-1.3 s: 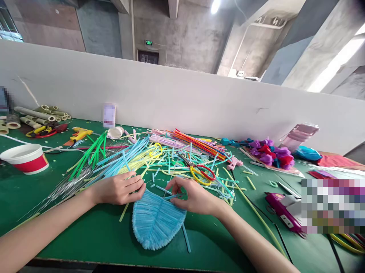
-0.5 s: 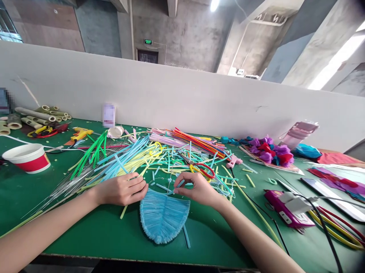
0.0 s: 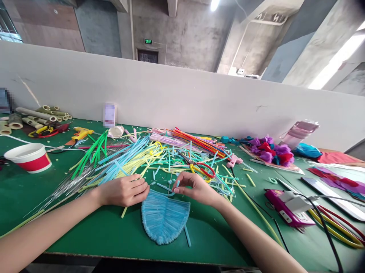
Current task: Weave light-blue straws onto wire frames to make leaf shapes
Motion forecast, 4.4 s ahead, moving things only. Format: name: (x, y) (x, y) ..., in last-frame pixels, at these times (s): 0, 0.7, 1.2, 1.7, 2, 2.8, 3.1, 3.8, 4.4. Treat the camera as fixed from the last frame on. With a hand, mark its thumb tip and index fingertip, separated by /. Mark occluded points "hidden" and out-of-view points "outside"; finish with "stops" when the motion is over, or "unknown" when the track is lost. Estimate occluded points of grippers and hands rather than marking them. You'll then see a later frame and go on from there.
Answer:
light-blue woven leaf on wire frame: (165, 217) (164, 216) (164, 217) (163, 216) (163, 215) (162, 217) (164, 217) (166, 216) (159, 201)
left hand: (142, 191)/(148, 192) (165, 193)/(165, 192) (164, 199)/(166, 199) (160, 187)/(162, 188) (154, 171)/(154, 172) (155, 177)/(149, 184) (155, 182)/(149, 183) (155, 185)/(153, 184) (155, 169)/(152, 168)
right hand: (174, 192)/(176, 188) (172, 190)/(175, 187) (166, 185)/(171, 183) (165, 188)/(167, 183) (172, 192)/(171, 187) (160, 194)/(157, 192) (162, 190)/(159, 188) (169, 197)/(167, 197) (167, 176)/(162, 178)

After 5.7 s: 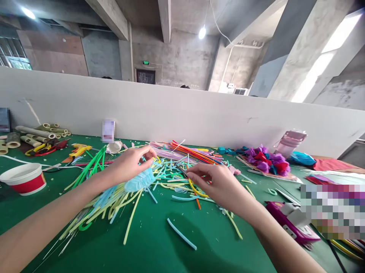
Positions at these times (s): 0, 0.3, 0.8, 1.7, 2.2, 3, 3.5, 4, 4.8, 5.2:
light-blue woven leaf on wire frame: (140, 179) (153, 178) (158, 198) (152, 185) (155, 185) (163, 181) (166, 194) (160, 201) (160, 212) (166, 229)
left hand: (154, 161)/(155, 160) (165, 160)/(168, 166) (172, 177)/(175, 183) (161, 161)/(160, 160) (163, 164)/(162, 161) (163, 157)/(157, 156) unknown
right hand: (190, 174)/(186, 177) (176, 140)/(173, 144) (162, 167)/(156, 159) (178, 166)/(173, 166) (173, 163)/(162, 157) (163, 147)/(158, 144) (142, 151)/(138, 162) (170, 162)/(161, 160) (176, 194)/(172, 193) (173, 204)/(174, 203)

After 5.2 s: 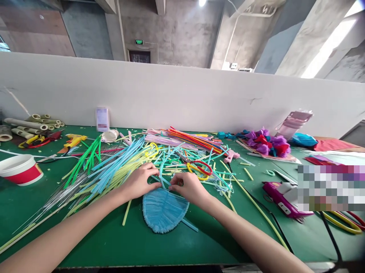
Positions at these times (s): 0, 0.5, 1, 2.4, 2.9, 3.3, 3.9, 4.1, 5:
light-blue woven leaf on wire frame: (164, 210) (163, 214) (161, 209) (160, 209) (161, 210) (161, 211) (158, 223) (157, 224) (159, 190)
left hand: (160, 183)/(159, 180) (165, 190)/(164, 189) (164, 185)/(165, 187) (162, 187)/(163, 179) (161, 186)/(162, 182) (164, 182)/(161, 181) (155, 196)/(148, 197) (155, 196)/(148, 197) (152, 168)/(148, 172)
right hand: (170, 188)/(172, 186) (171, 191)/(171, 191) (168, 187)/(169, 188) (167, 184)/(166, 184) (165, 186)/(165, 185) (165, 181)/(165, 185) (173, 196)/(169, 198) (179, 211)/(173, 214) (183, 177)/(181, 176)

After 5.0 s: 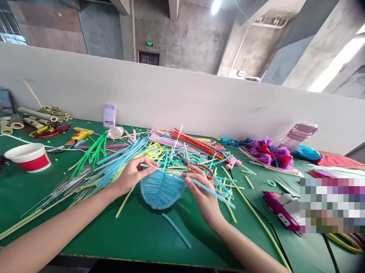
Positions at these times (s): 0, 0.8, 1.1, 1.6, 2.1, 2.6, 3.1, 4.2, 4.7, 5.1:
light-blue woven leaf on wire frame: (162, 189) (164, 178) (166, 180) (160, 181) (148, 169) (142, 160) (146, 161) (156, 169) (159, 173) (159, 173)
scissors with yellow and red handles: (198, 168) (198, 168) (198, 168) (198, 168) (194, 170) (191, 163) (183, 181) (186, 179) stops
left hand: (157, 167)/(152, 171) (152, 159)/(145, 160) (153, 161)/(148, 160) (158, 166)/(160, 163) (145, 156)/(145, 153) (139, 151)/(139, 148) (139, 152)/(140, 148) (149, 156)/(152, 151) (152, 162)/(154, 151) (153, 162)/(155, 151)
right hand: (187, 178)/(184, 177) (179, 163)/(178, 168) (182, 164)/(182, 171) (175, 164)/(171, 165) (194, 173)/(197, 168) (191, 169)/(191, 158) (175, 186)/(174, 173) (178, 168)/(175, 178) (178, 166)/(179, 180) (177, 166)/(178, 180)

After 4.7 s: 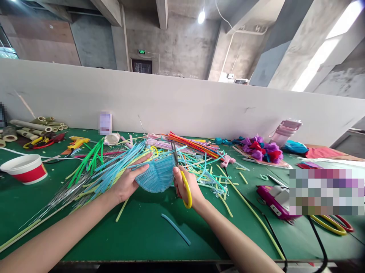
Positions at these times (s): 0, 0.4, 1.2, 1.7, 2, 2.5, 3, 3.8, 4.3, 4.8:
light-blue woven leaf on wire frame: (156, 174) (156, 175) (153, 176) (150, 176) (154, 181) (158, 188) (156, 186) (153, 183) (155, 186) (152, 185)
scissors with yellow and red handles: (181, 175) (180, 175) (190, 165) (183, 168) (176, 185) stops
left hand: (149, 165)/(150, 154) (150, 165)/(151, 154) (147, 163)/(151, 157) (147, 163)/(147, 159) (152, 170)/(152, 164) (159, 181)/(161, 180) (158, 177)/(158, 177) (153, 168)/(154, 166) (153, 170)/(155, 168) (149, 166)/(151, 164)
right hand: (174, 167)/(176, 180) (173, 167)/(174, 180) (186, 161)/(186, 160) (182, 171)/(186, 161) (181, 166)/(180, 164) (162, 179)/(162, 178) (166, 173)/(165, 173) (170, 171)/(172, 174) (170, 170)/(171, 174) (175, 167)/(170, 169)

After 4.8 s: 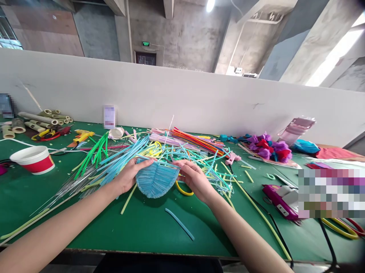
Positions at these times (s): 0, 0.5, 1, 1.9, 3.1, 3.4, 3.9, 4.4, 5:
light-blue woven leaf on wire frame: (156, 180) (158, 187) (161, 193) (161, 188) (159, 187) (158, 186) (159, 188) (161, 191) (159, 183)
left hand: (154, 161)/(155, 159) (160, 166)/(161, 162) (165, 174)/(162, 173) (151, 161)/(151, 161) (160, 167)/(159, 168) (160, 169)/(160, 167) (163, 173)/(161, 170) (165, 176)/(163, 173) (162, 168)/(160, 165)
right hand: (180, 163)/(175, 165) (170, 175)/(173, 176) (167, 179)/(166, 178) (168, 177)/(170, 177) (168, 176)/(167, 177) (168, 176)/(169, 178) (168, 176)/(168, 176) (166, 176)/(166, 179) (172, 170)/(169, 174)

